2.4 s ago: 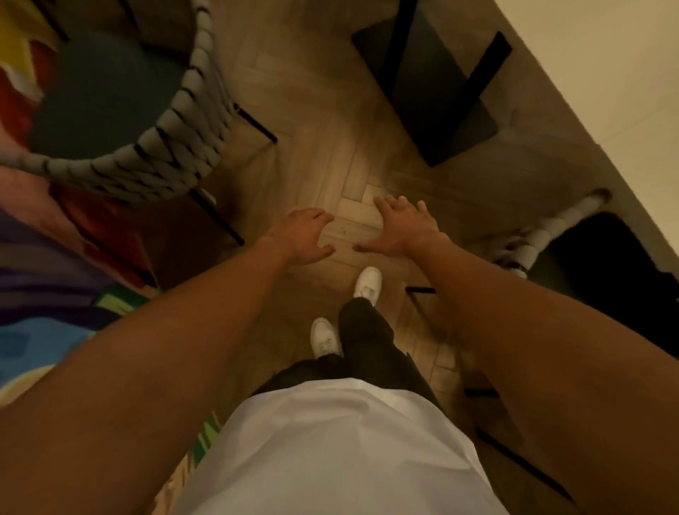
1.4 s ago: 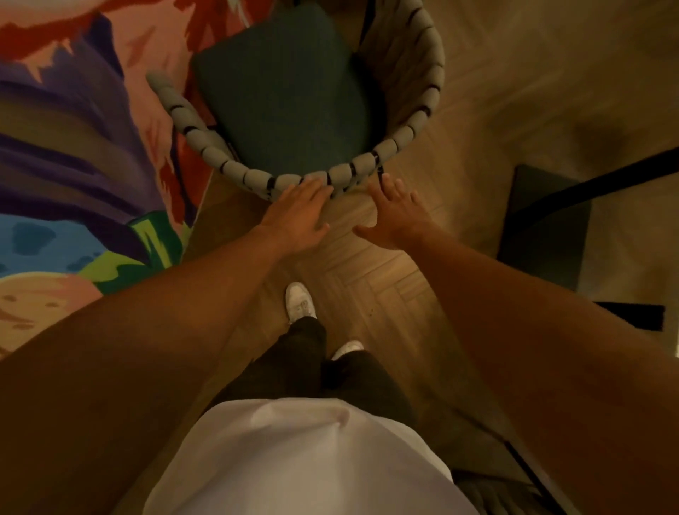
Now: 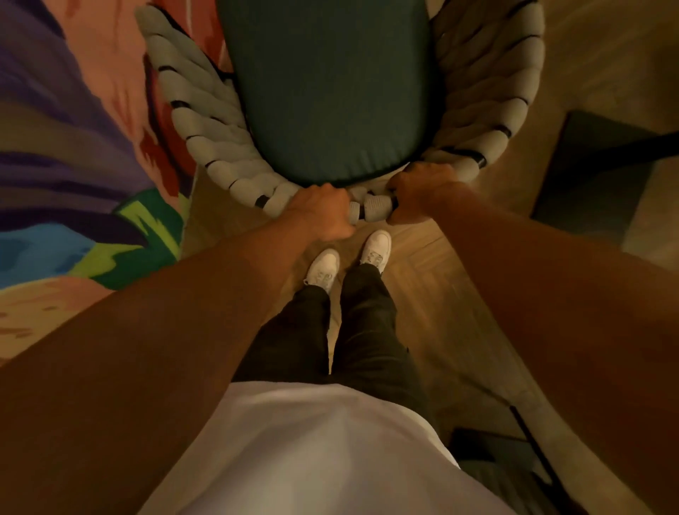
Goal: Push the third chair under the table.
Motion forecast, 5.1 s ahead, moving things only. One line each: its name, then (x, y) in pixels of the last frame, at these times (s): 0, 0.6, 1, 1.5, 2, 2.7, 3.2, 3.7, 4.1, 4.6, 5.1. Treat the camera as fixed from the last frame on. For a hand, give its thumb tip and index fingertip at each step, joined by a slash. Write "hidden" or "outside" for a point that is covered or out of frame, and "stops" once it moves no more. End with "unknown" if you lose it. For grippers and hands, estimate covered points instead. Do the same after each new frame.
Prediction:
woven chair with teal cushion: (334, 101) (392, 166) (395, 215) (390, 267) (371, 316) (449, 335) (500, 329) (495, 326) (504, 339) (504, 329) (520, 340)
left hand: (353, 229)/(344, 218) (336, 290)/(344, 273) (321, 319)/(323, 296) (275, 332)/(289, 318) (241, 314)/(254, 308) (336, 305)/(351, 309) (406, 290)/(414, 292) (401, 288)/(411, 294) (481, 244)/(509, 242) (551, 220)/(567, 194) (567, 226)/(597, 218)
right hand: (384, 218)/(394, 195) (370, 297)/(390, 284) (350, 330)/(372, 323) (291, 359)/(323, 351) (242, 346)/(272, 353) (326, 339)/(343, 342) (395, 321)/(406, 325) (389, 318)/(403, 325) (417, 252)/(445, 265) (467, 197)/(480, 217) (486, 214)/(496, 227)

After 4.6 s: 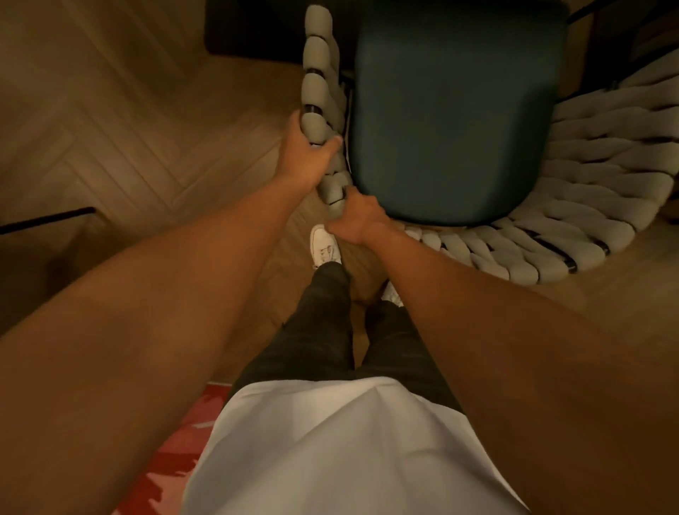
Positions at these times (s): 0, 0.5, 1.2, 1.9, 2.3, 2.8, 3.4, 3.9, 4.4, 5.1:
woven chair with teal cushion: (462, 133) (474, 116) (474, 87) (464, 89) (464, 89) (473, 77) (478, 46) (489, 44) (487, 54) (505, 22)
left hand: (341, 137)/(310, 116) (344, 118)/(330, 80) (338, 44)/outside (459, 172)/(463, 142) (637, 219)/(592, 177) (605, 218)/(612, 166) (643, 144)/(640, 88) (557, 196)/(544, 158) (455, 194)/(446, 170) (474, 160)/(465, 142)
right hand: (328, 224)/(344, 195) (343, 208)/(353, 181) (317, 140)/(336, 120) (530, 175)/(552, 148) (635, 159)/outside (634, 142)/(658, 132) (662, 60)/outside (620, 86)/(649, 46) (486, 194)/(485, 168) (517, 162)/(513, 139)

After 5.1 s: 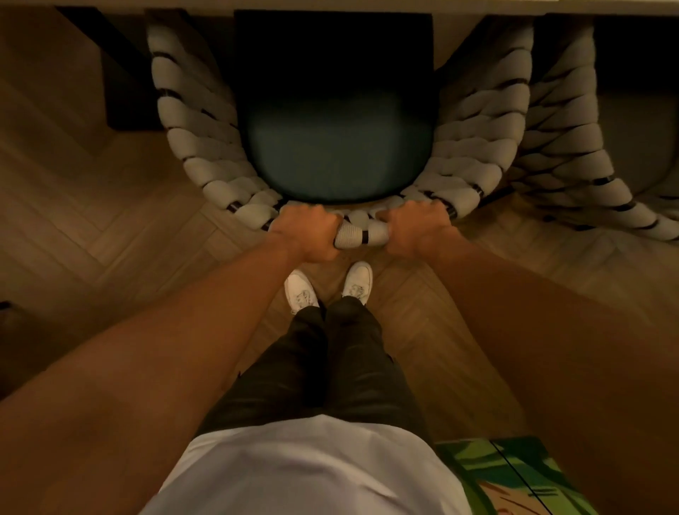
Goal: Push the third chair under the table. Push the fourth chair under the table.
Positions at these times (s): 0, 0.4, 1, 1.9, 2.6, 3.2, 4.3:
woven chair with teal cushion: (339, 127) (340, 125) (337, 125) (313, 157) stops
left hand: (342, 246)/(336, 227) (344, 245)/(339, 223) (325, 260)/(316, 231) (115, 405)/(79, 386) outside outside outside
right hand: (382, 243)/(380, 218) (385, 243)/(383, 219) (370, 264)/(367, 222) (129, 380)/(102, 329) outside outside outside

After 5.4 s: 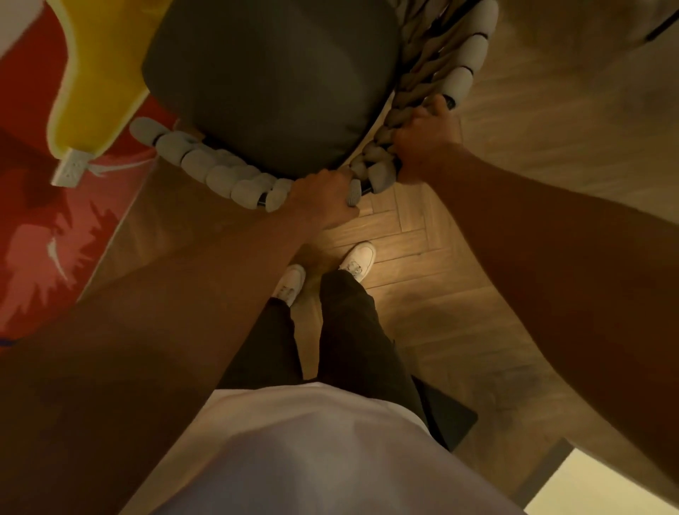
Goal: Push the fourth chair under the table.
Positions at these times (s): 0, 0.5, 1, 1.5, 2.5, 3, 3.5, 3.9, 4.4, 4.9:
woven chair with gray cushion: (297, 85) (309, 125) (318, 157) (346, 186) (365, 297) (339, 318) (299, 363) (288, 370) (296, 368) (314, 398)
left hand: (356, 209)/(349, 178) (302, 281)/(307, 255) (270, 323)/(280, 302) (248, 342)/(267, 323) (192, 404)/(216, 395) (130, 392)/(156, 389) (72, 386)/(110, 390) (46, 412)/(95, 413) (72, 403)/(103, 419) (153, 378)/(170, 394)
right hand: (402, 172)/(403, 145) (355, 260)/(363, 235) (324, 316)/(340, 302) (304, 350)/(324, 341) (223, 451)/(250, 436) (152, 447)/(175, 447) (72, 430)/(101, 439) (47, 460)/(101, 452) (51, 433)/(106, 441) (114, 403)/(154, 416)

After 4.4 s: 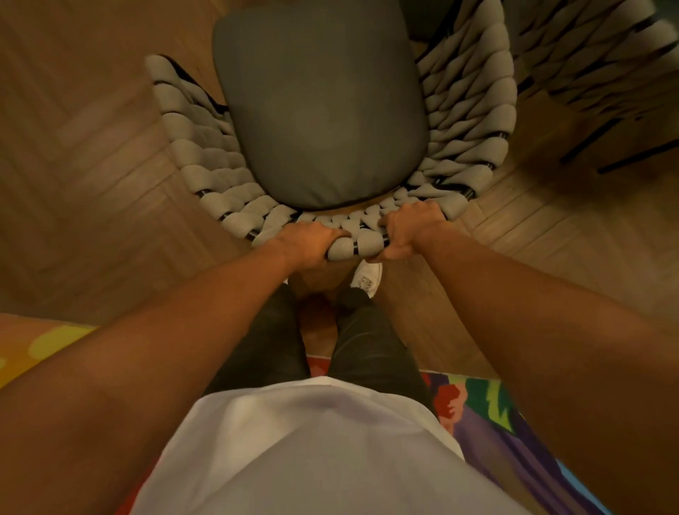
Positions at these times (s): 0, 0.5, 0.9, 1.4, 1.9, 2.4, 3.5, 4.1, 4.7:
woven chair with gray cushion: (329, 122) (320, 64) (333, 8) outside outside outside outside outside outside
left hand: (335, 258)/(352, 231) (277, 193)/(298, 177) (282, 133)/(304, 116) (279, 103)/(301, 85) (273, 110)/(292, 92) (278, 131)/(306, 94) (479, 93)/(466, 71) (479, 64)/(469, 35) (512, 37)/(494, 15)
right hand: (362, 261)/(385, 225) (296, 209)/(332, 186) (298, 144)/(333, 137) (300, 116)/(332, 110) (299, 125)/(329, 111) (325, 134)/(334, 98) (485, 1)/outside outside outside

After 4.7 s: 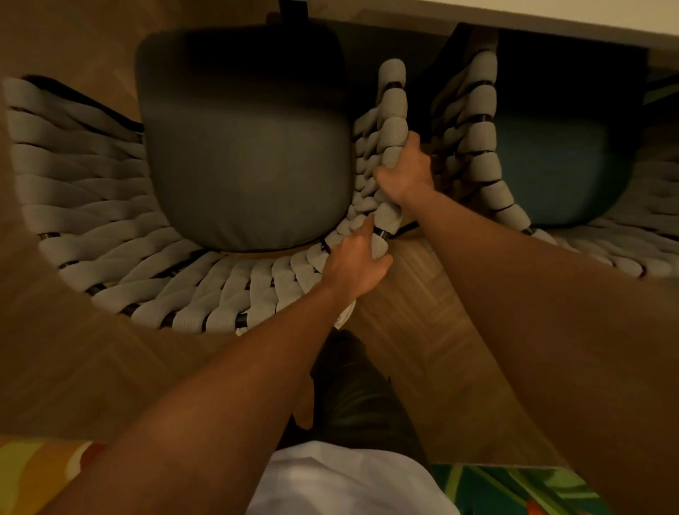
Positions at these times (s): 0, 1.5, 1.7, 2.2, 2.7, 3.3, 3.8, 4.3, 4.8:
woven chair with gray cushion: (233, 165) (268, 164) (265, 162) (279, 150) (263, 145) (261, 147) (253, 121) (257, 126) (261, 108)
left hand: (386, 253)/(373, 218) (69, 217)/(53, 200) (67, 215)/(54, 193) (67, 161)/(53, 134) (87, 244)/(85, 210) (218, 298)/(221, 267) (212, 256)/(214, 234) (211, 255)/(210, 235) (96, 297)/(92, 245)
right hand: (378, 162)/(401, 137) (101, 296)/(122, 273) (100, 296)/(122, 266) (92, 244)/(109, 224) (143, 297)/(167, 249) (260, 300)/(265, 267) (242, 259)/(258, 233) (243, 259)/(259, 235) (158, 281)/(183, 220)

